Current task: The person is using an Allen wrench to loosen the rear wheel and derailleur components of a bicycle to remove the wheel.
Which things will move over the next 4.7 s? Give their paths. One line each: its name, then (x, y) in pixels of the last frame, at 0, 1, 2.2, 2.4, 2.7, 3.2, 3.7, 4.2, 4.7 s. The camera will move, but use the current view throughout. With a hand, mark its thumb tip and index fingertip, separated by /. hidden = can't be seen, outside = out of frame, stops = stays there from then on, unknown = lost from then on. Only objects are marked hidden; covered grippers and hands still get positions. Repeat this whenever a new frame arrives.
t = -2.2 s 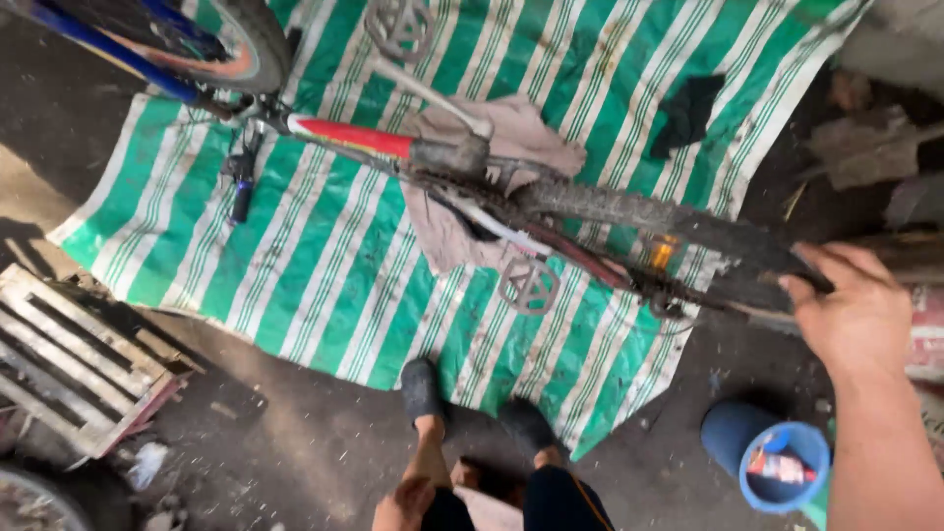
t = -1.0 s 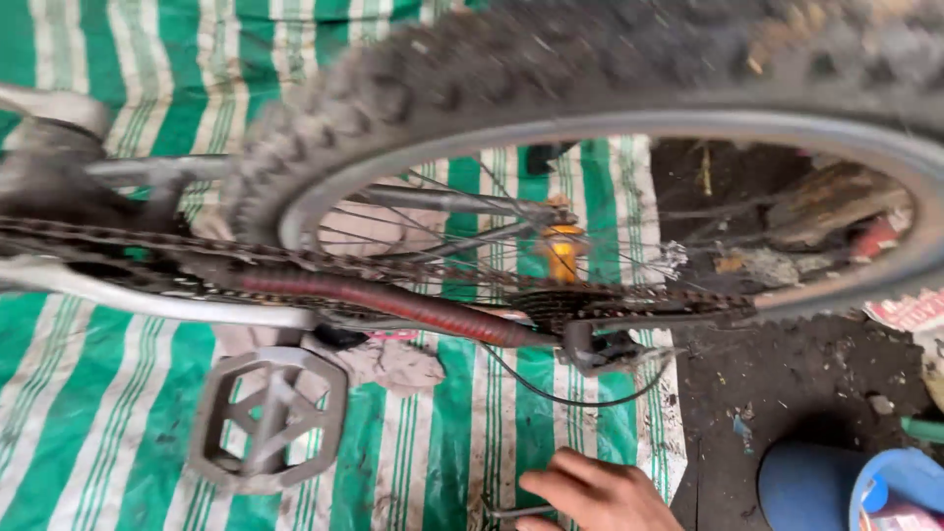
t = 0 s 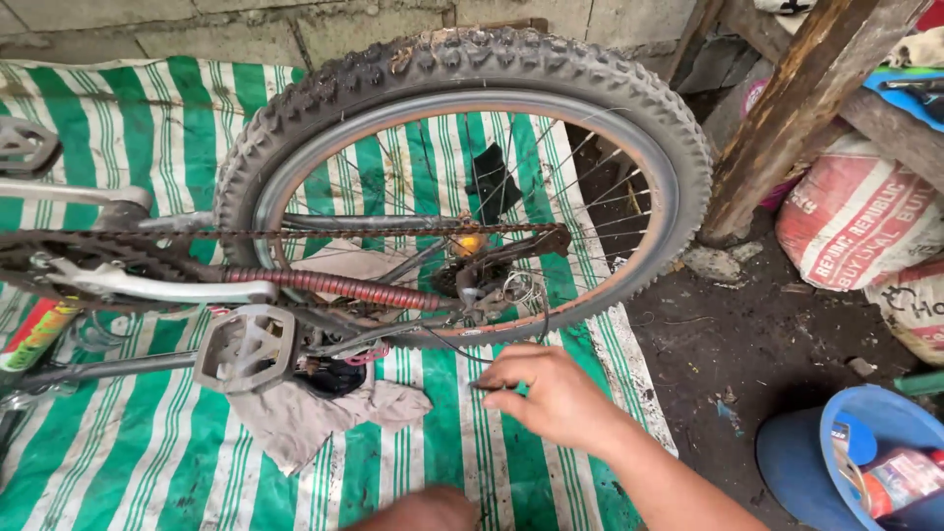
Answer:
L-shaped Allen wrench: (481, 385) (627, 279) (630, 313) (620, 310) (647, 268) (570, 262) (516, 263) (646, 246) (625, 269)
left hand: (453, 520)/(460, 529) (383, 466)/(389, 444) (388, 475)/(395, 435) (386, 474)/(391, 432) (390, 470)/(396, 432) (400, 460)/(406, 426) (409, 461)/(419, 421) (401, 469)/(410, 429) (403, 473)/(413, 433)
right hand: (483, 404)/(477, 389) (645, 316)/(630, 297) (623, 326)/(605, 329) (625, 332)/(624, 332) (655, 285)/(654, 277) (594, 273)/(593, 266) (537, 267)/(537, 255) (658, 263)/(660, 265) (639, 286)/(641, 293)

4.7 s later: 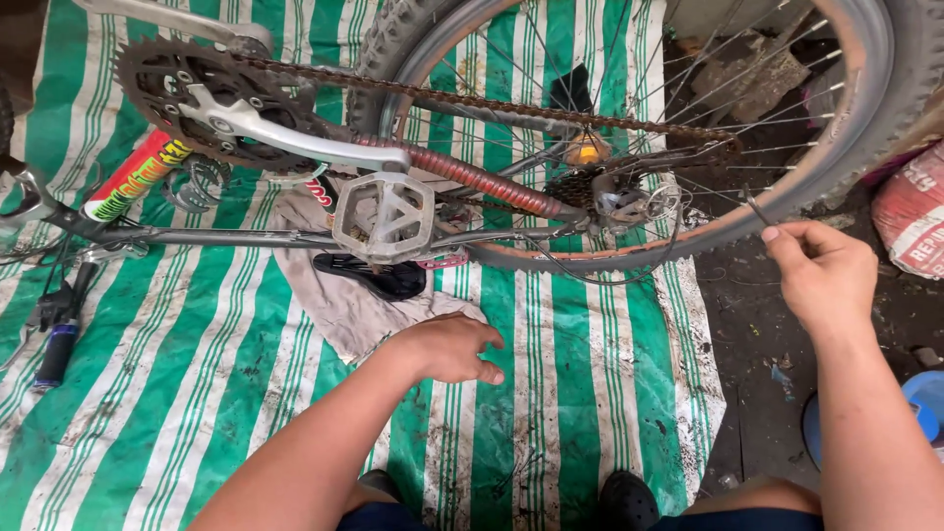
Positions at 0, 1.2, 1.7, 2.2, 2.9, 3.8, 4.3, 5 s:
L-shaped Allen wrench: (758, 212) (737, 237) (736, 238) (733, 236) (642, 290) (645, 285) (651, 300) (705, 285)
left hand: (500, 379)/(501, 345) (500, 380)/(499, 348) (501, 382)/(500, 348) (510, 375)/(512, 340) (552, 350)/(552, 321) (536, 377)/(538, 339) (537, 376)/(538, 333) (517, 387)/(531, 345)
right hand: (773, 232)/(770, 241) (750, 259)/(742, 253) (750, 261)/(741, 257) (741, 262)/(738, 254) (637, 295)/(615, 269) (633, 266)/(618, 274) (635, 284)/(637, 296) (681, 260)/(691, 268)

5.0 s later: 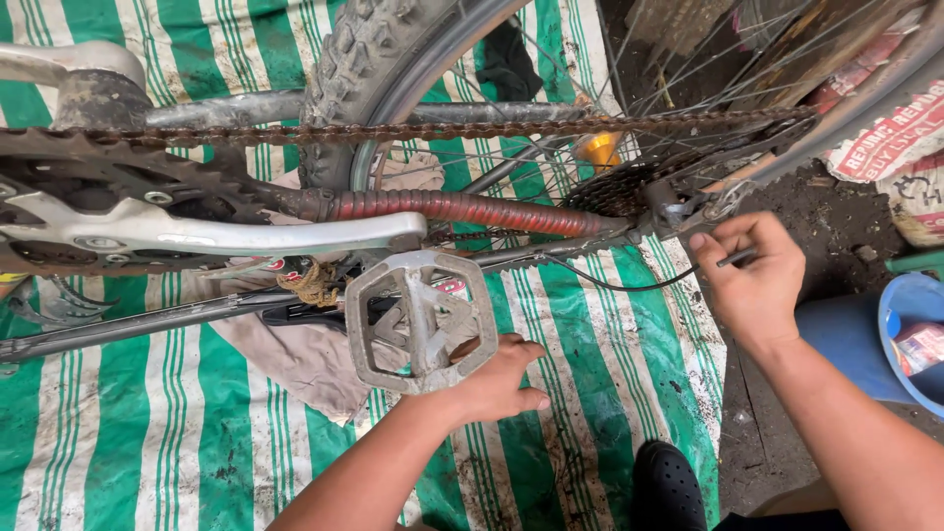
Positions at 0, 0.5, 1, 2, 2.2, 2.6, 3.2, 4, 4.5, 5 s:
L-shaped Allen wrench: (733, 258) (729, 228) (905, 219) hidden hidden hidden hidden (497, 155) (565, 124) (539, 93)
gold quick-release skewer lever: hidden hidden (573, 108) (573, 108) (573, 108) (573, 108) (573, 108) (550, 125) (568, 121) (561, 62)
left hand: (547, 404)/(543, 350) (533, 401)/(530, 350) (552, 411)/(550, 370) outside/(923, 446) outside/(937, 347) outside/(805, 189) (871, 55)/(808, 145) unknown
right hand: (699, 234)/(715, 242) (690, 225)/(742, 193) (835, 206)/(833, 171) outside/(889, 15) outside/(870, 37) outside/(896, 62) outside/(894, 39) (523, 163)/(530, 173) (581, 144)/(580, 143) (552, 106)/(567, 118)

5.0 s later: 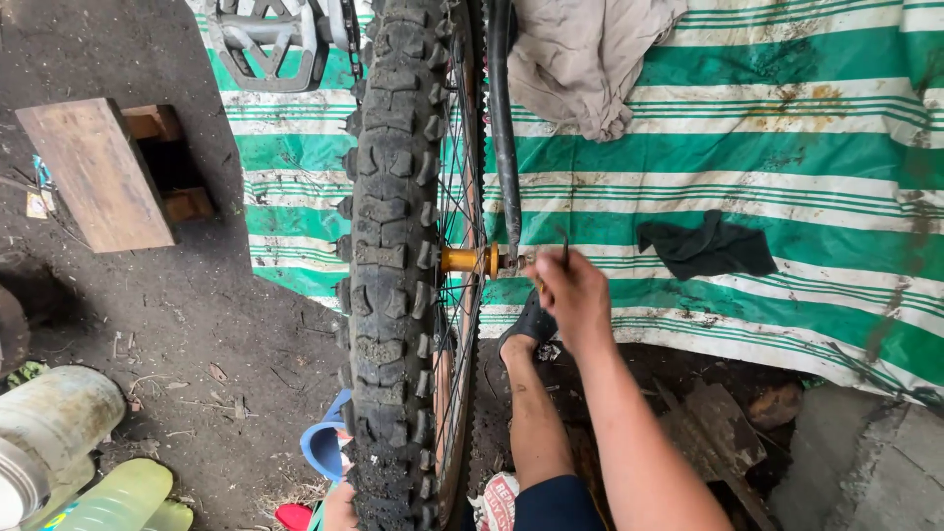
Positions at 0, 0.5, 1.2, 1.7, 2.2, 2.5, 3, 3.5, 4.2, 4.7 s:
L-shaped Allen wrench: (565, 251) (565, 208) (567, 217) (553, 279) (575, 230) hidden hidden hidden hidden hidden
gold quick-release skewer lever: (529, 263) (532, 245) (529, 245) (530, 284) (526, 260) (530, 297) (590, 242) (594, 231) (575, 294) (577, 287)
small axle end nut: hidden hidden hidden hidden hidden hidden (435, 251) (423, 252) (420, 266) (415, 268)
right hand: (542, 257)/(532, 269) (561, 220)/(544, 238) (559, 224)/(544, 242) (557, 284)/(539, 304) (566, 239)/(550, 257) (567, 273)/(570, 297) (633, 198)/(617, 236) (645, 204)/(639, 231) (597, 299)/(606, 302) (589, 285)/(599, 284)

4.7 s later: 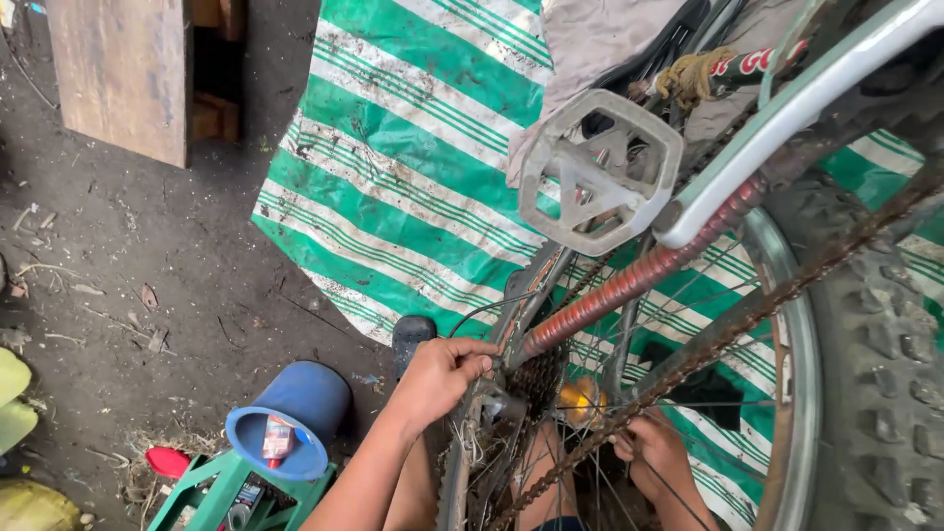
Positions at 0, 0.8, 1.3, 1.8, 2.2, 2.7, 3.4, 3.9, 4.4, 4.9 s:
L-shaped Allen wrench: hidden hidden hidden hidden hidden hidden (675, 411) (653, 445) (650, 442) (646, 440)
gold quick-release skewer lever: (625, 425) (625, 430) (641, 435) (617, 433) (624, 430) (634, 442) (636, 413) (625, 439) (636, 404) (617, 442)
left hand: (486, 357)/(496, 350) (492, 362)/(505, 354) (498, 352)/(480, 373) (478, 359)/(505, 351) (492, 367)/(506, 354) (489, 364)/(503, 352) (490, 359)/(503, 350) (493, 354)/(499, 349) (493, 354)/(489, 371) (486, 356)/(499, 356)
right hand: (623, 413)/(635, 419) (637, 413)/(655, 434) (654, 443)/(643, 420) (616, 445)/(620, 429) (630, 440)/(642, 442) (659, 434)/(644, 434) (650, 405)/(661, 418) (632, 458)/(632, 444) (643, 397)/(647, 382) (627, 452)/(624, 444)

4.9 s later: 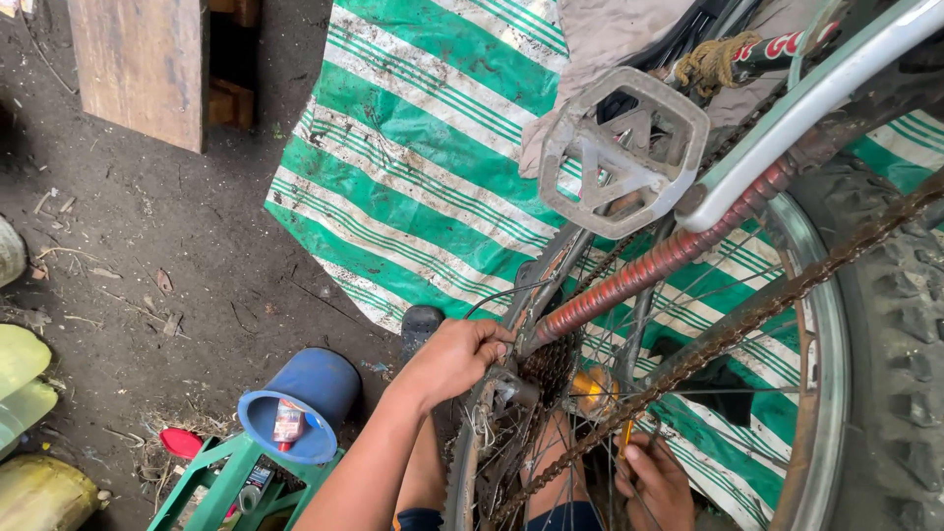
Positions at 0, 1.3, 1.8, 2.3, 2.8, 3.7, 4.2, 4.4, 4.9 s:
L-shaped Allen wrench: (656, 432) hidden (664, 433) (668, 432) (672, 431) hidden hidden hidden (448, 337)
gold quick-release skewer lever: (627, 434) (635, 416) (633, 440) (634, 414) (652, 434) (669, 412) hidden hidden hidden
small axle end nut: (507, 345) (510, 346) (510, 347) (509, 346) (489, 332) (437, 345) (363, 356) (354, 361) (372, 346)
left hand: (499, 344)/(511, 344) (505, 343)/(512, 352) (503, 342)/(510, 353) (500, 342)/(506, 354) (484, 325)/(487, 338) (430, 339)/(446, 334) (350, 355)/(371, 338) (341, 365)/(359, 349) (369, 350)/(378, 338)
right hand: (636, 444)/(634, 436) (640, 416)/(647, 406) (648, 444)/(643, 426) (639, 419)/(652, 431) (651, 435)/(649, 413) (668, 417)/(676, 392) unknown

